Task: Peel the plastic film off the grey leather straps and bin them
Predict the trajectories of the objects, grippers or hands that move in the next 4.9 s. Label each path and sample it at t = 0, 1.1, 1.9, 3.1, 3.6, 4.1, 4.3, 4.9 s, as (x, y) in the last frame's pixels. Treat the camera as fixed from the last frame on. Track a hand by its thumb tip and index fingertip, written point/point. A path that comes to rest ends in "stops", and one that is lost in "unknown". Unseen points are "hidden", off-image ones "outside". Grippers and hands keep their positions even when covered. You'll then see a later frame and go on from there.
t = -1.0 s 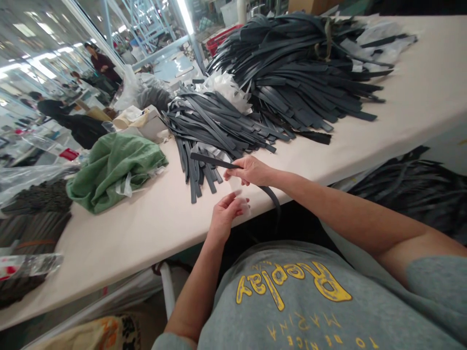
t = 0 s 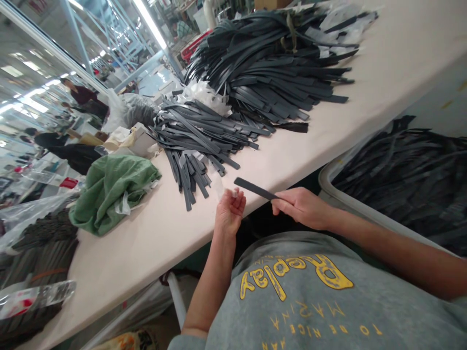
grey leather strap: (277, 199) (249, 205) (249, 224) (218, 233) (228, 232) (222, 231) (214, 233) (242, 258)
clear plastic film sleeve: (217, 185) (219, 198) (204, 224) (181, 239) (190, 237) (188, 235) (192, 233) (237, 256)
left hand: (228, 186)/(231, 193) (242, 204)/(245, 202) (242, 228)/(247, 221) (217, 234)/(223, 230) (234, 233)/(239, 230) (233, 233)/(241, 230) (237, 235)/(244, 226) (194, 198)/(200, 191)
right hand: (271, 201)/(277, 215) (256, 209)/(243, 194) (268, 220)/(254, 205) (242, 229)/(237, 219) (269, 227)/(258, 214) (273, 232)/(265, 231) (253, 230)/(248, 235) (268, 210)/(265, 218)

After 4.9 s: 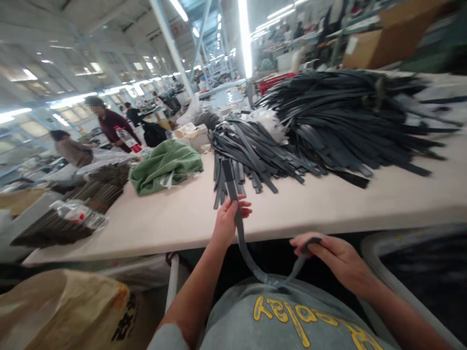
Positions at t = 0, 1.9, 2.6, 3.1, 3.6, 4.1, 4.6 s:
clear plastic film sleeve: hidden hidden hidden (285, 149) (304, 163) (273, 159) (256, 173)
clear plastic film sleeve: hidden hidden hidden (293, 153) (304, 167) (297, 168) (284, 168)
right hand: (304, 242)/(295, 250) (339, 161)/(336, 150) unknown

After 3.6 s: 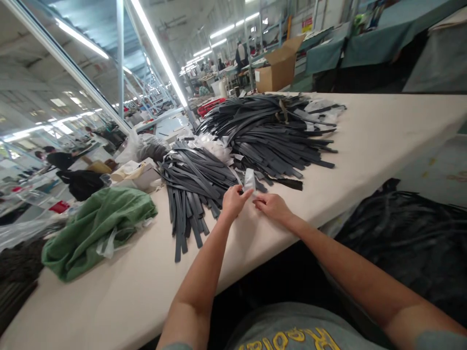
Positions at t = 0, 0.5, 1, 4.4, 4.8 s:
grey leather strap: hidden hidden hidden (254, 283) (226, 283)
clear plastic film sleeve: (249, 181) (216, 192) (202, 213) (142, 275) (132, 296)
clear plastic film sleeve: (252, 182) (246, 186) (235, 190) stops
left hand: (252, 191)/(245, 190) (225, 205)/(223, 204) (226, 246)/(224, 245) (192, 256)/(194, 259) (183, 279)/(187, 282)
right hand: (255, 202)/(255, 208) (269, 191)/(261, 186) (194, 229)/(195, 236) unknown

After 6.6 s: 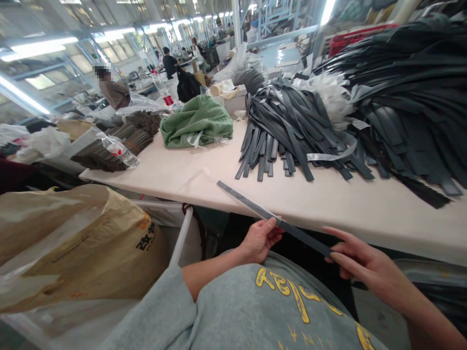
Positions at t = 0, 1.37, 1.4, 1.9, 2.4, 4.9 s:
grey leather strap: (292, 230) (259, 214) (260, 215) (261, 216) (266, 239) hidden
clear plastic film sleeve: (226, 189) (243, 203) (243, 203) (247, 204) (262, 234) hidden
left hand: (278, 220)/(281, 222) (295, 234)/(298, 235) (295, 234)/(298, 236) (292, 235)/(301, 241) (214, 161)/(219, 158) (295, 262)/(298, 255)
right hand: (327, 250)/(318, 228) (306, 243)/(298, 241) (306, 246)/(299, 241) (303, 241)/(292, 238) unknown

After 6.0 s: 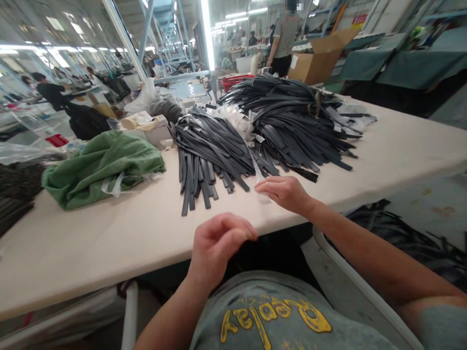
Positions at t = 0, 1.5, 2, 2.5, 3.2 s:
clear plastic film sleeve: (258, 170) (52, 238) (168, 221) (184, 221) (173, 228)
grey leather strap: hidden hidden (256, 236) (308, 256) (269, 240)
left hand: (237, 222)/(243, 225) (86, 219)/(86, 214) (213, 198)/(211, 195) (230, 203)/(230, 204) (213, 218)/(214, 219)
right hand: (263, 188)/(255, 193) (240, 182)/(240, 186) (287, 258)/(288, 262) unknown

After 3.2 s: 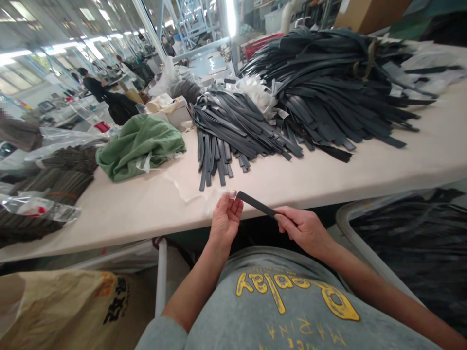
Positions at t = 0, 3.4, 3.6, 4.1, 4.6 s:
clear plastic film sleeve: (191, 198) (236, 232) (253, 252) (322, 249) outside
grey leather strap: (281, 217) (248, 241) (257, 255) (323, 246) outside
left hand: (227, 193)/(228, 195) (169, 181)/(172, 175) (229, 180)/(233, 176) (322, 232)/(321, 233) (315, 249)/(311, 241)

